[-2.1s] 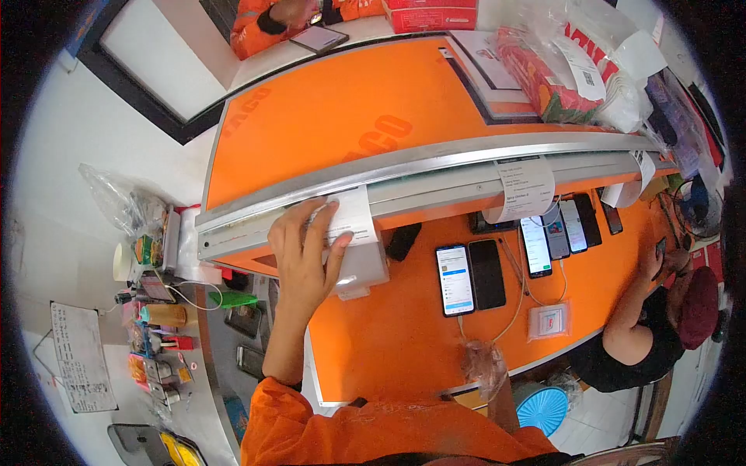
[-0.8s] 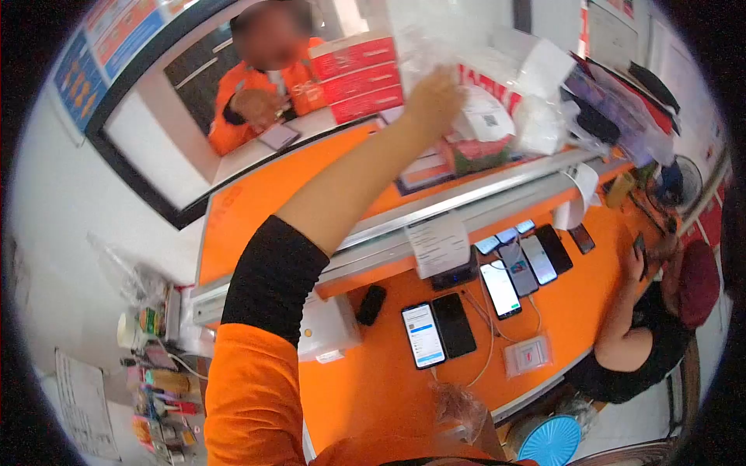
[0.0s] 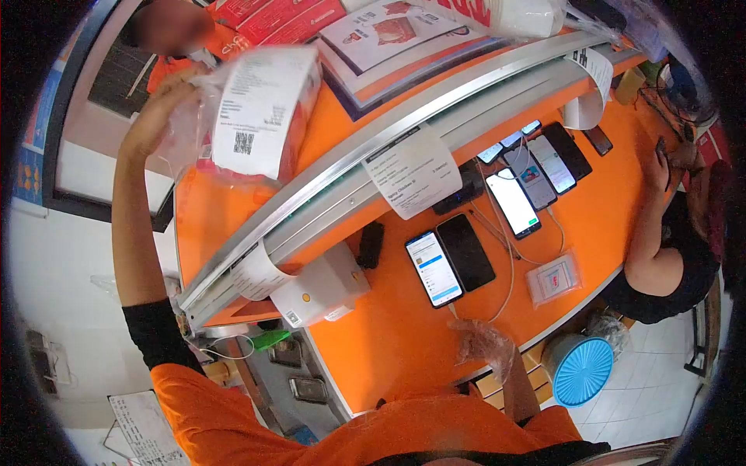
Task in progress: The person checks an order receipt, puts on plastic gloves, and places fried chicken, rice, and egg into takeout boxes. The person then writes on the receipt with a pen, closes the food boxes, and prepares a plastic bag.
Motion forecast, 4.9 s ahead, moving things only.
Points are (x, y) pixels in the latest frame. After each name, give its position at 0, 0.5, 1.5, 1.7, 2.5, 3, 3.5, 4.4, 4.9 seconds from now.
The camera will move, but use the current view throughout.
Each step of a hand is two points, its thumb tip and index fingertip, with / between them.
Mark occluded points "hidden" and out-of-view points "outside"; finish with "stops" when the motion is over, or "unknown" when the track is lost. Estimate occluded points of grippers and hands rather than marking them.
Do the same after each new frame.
plastic bag with packed food box and receipt: (256, 114) (279, 105) (318, 106) (320, 107) (299, 104) (302, 120) (282, 119) (210, 173) (210, 173)
long white receipt with QR code: (413, 171) (413, 171) (413, 171) (413, 171) (413, 171) (413, 171) (413, 171) (416, 176) (403, 184)
left hand: (194, 78)/(203, 69) (278, 152)/(255, 77) (286, 183)/(281, 124) (284, 183)/(280, 123) (269, 158)/(258, 88) (280, 127)/(271, 110) (211, 99)/(226, 91) (385, 210)/(382, 168) (382, 214)/(373, 174)
right hand: (481, 321)/(453, 328) (486, 320)/(458, 325) (482, 319)/(455, 326) (483, 319)/(457, 324) (483, 318)/(457, 323) (462, 339)/(454, 325) (483, 322)/(456, 323) stops

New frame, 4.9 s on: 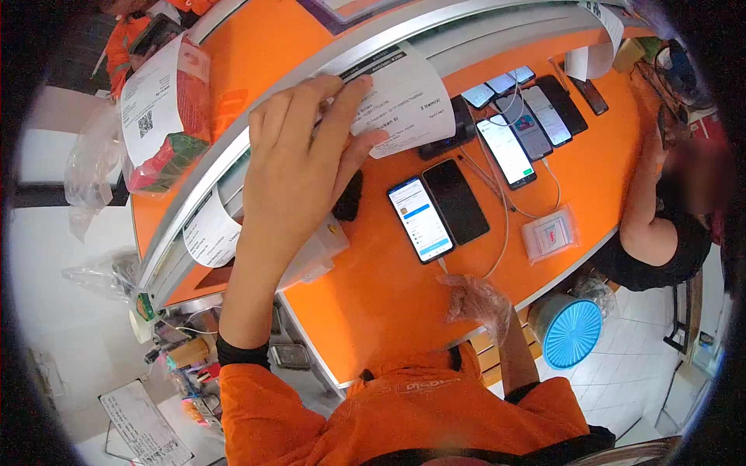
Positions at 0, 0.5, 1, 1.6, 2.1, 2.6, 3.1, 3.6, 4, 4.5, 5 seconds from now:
long white receipt with QR code: (402, 100) (391, 98) (430, 181) (165, 251) (156, 259) (176, 215) (191, 182) (184, 179) (150, 201) (150, 201) hidden
left hand: (372, 140)/(362, 84) (395, 199)/(333, 145) (414, 245)/(337, 112) (196, 287)/(122, 232) (134, 264)/(112, 231) (154, 200)/(139, 159) (158, 151)/(149, 119) (167, 166)/(152, 141) (380, 371)/(370, 361) (388, 406)/(379, 404) outside
right hand: (474, 277)/(444, 282) (472, 276)/(443, 281) (476, 280)/(444, 283) (478, 284)/(448, 284) (475, 282)/(443, 287) (474, 287)/(443, 288) (476, 286)/(447, 287) (477, 287)/(446, 288) (490, 309)/(447, 292) (389, 377)/(363, 324) outside

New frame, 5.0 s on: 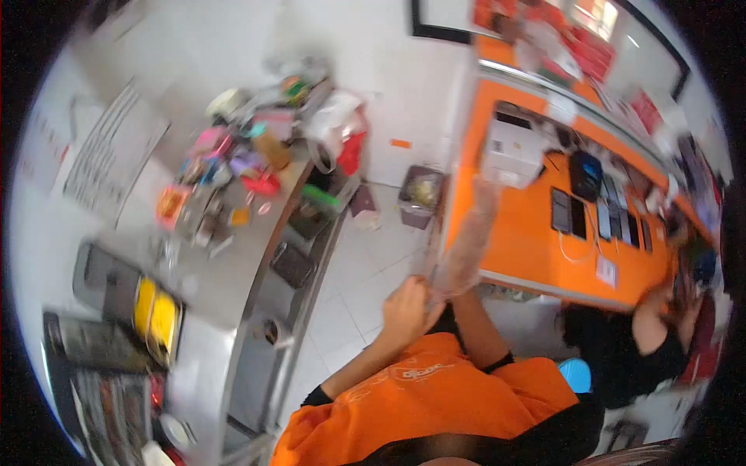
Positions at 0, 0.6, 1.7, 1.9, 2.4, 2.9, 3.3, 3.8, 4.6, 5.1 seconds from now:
left hand: (438, 299)/(432, 290) (213, 416)/(201, 410) outside outside outside outside (183, 464)/(183, 460) (182, 460)/(181, 455) (113, 427)/(114, 429) (113, 426)/(116, 430)
right hand: (465, 219)/(489, 189) (164, 389)/(160, 377) (115, 420)/(114, 414) (116, 421)/(114, 413) (112, 417)/(111, 404) (117, 416)/(110, 401) (112, 417)/(108, 410) (108, 400)/(103, 388) (104, 410)/(103, 397) (112, 417)/(109, 411)

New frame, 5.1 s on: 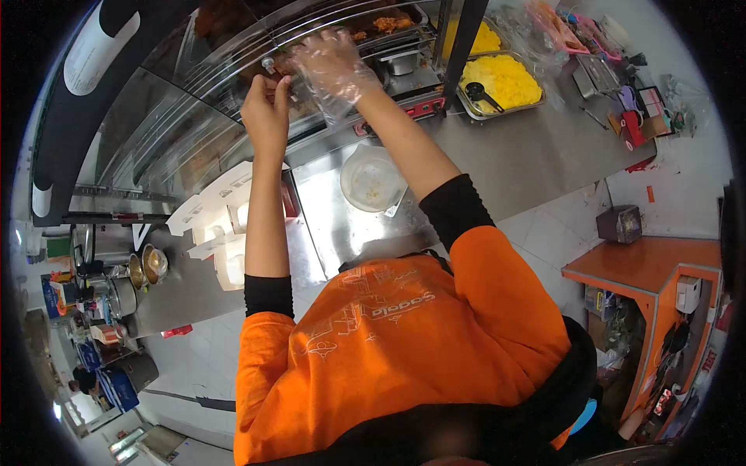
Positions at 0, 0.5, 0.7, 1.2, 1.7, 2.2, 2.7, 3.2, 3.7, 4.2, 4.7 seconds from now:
white spicy chicken order slip: (98, 52) (98, 52) (98, 52) (98, 52) (98, 52) (98, 52) (98, 52) (95, 37) (143, 102) (202, 151) (210, 249)
fried chicken piece: hidden (383, 24) (388, 24) (399, 21) (411, 20) (369, 142) (267, 198) (271, 203) stops
sliding glass warmer door with handle: (231, 103) (235, 104) (237, 101) (246, 88) (233, 112) (247, 102) stops
left hand: (291, 77)/(276, 90) (293, 79)/(277, 91) (292, 80)/(279, 85) (290, 78)/(277, 86) (292, 83)/(280, 88) (147, 390)/(162, 384) (94, 370)/(104, 371) unknown
right hand: (300, 64)/(302, 50) (370, 13)/(383, 12) (368, 22)/(379, 17) (376, 37)/(392, 29) (402, 30)/(408, 34) (346, 140)/(346, 128) (251, 213)/(245, 199) (339, 67)/(356, 49) (339, 30)/(361, 15) (350, 24)/(358, 16) (387, 9)/(381, 9)

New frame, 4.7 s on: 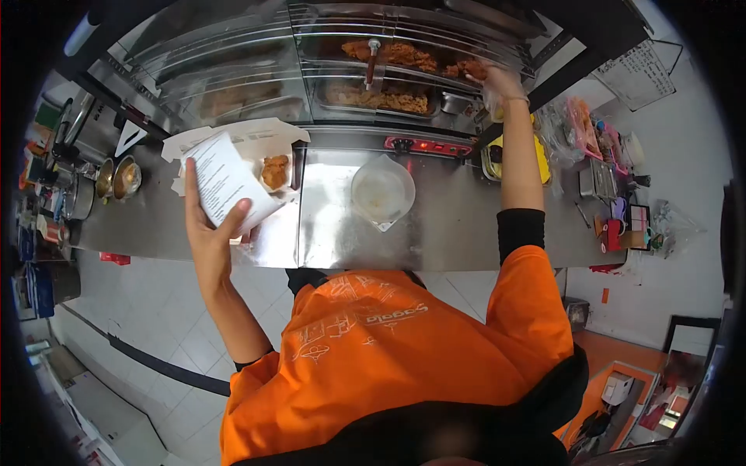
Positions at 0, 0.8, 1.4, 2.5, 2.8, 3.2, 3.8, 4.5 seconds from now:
white spicy chicken order slip: (230, 183) (239, 182) (197, 214) (157, 242) (194, 198) (188, 226) (194, 234) (196, 243)
fried chicken piece: hidden (442, 62) (416, 89) (238, 221) stops
left hand: (249, 201)/(197, 157) (256, 192)/(208, 161) (203, 218)/(170, 206) (154, 235)/(135, 243) (193, 193)/(164, 191) (190, 221)/(160, 222) (194, 231)/(163, 230) (198, 239)/(168, 239)
right hand: (477, 57)/(471, 53) (440, 70)/(444, 56) (423, 104)/(429, 88) (407, 103)/(403, 79) (436, 61)/(437, 48) (432, 46)/(429, 36) (447, 51)/(447, 43) (414, 45)/(424, 50)

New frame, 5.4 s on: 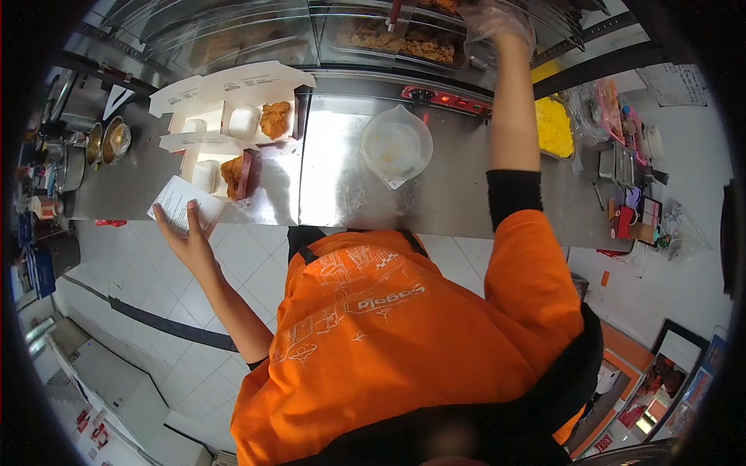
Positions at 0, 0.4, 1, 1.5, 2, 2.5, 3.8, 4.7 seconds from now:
white spicy chicken order slip: (186, 206) (186, 215) (185, 208) (191, 197) (180, 201) (160, 221) (169, 148) (195, 61)
fried chicken piece: hidden hidden (470, 7) (427, 56) (191, 93) (191, 119) stops
red and white takeout box with rice: (219, 172) (219, 172) (219, 172) (219, 172) (208, 174) (183, 178) (166, 167) (166, 167)
sliding glass warmer door with handle: (340, 21) (340, 21) (340, 21) (340, 21) (340, 21) (340, 21) outside outside
left hand: (191, 202)/(160, 202) (191, 210)/(156, 212) (189, 203)/(157, 204) (187, 197)/(166, 187) (182, 183)/(174, 147) (166, 206)/(164, 171) (166, 141)/(168, 120) (220, 118)/(178, 48)
right hand: (461, 7)/(473, 11) (463, 3)/(470, 5) (460, 13)/outside (463, 57)/(438, 39) (207, 90)/(210, 86) (201, 116)/(207, 113) outside (585, 42)/(596, 57)

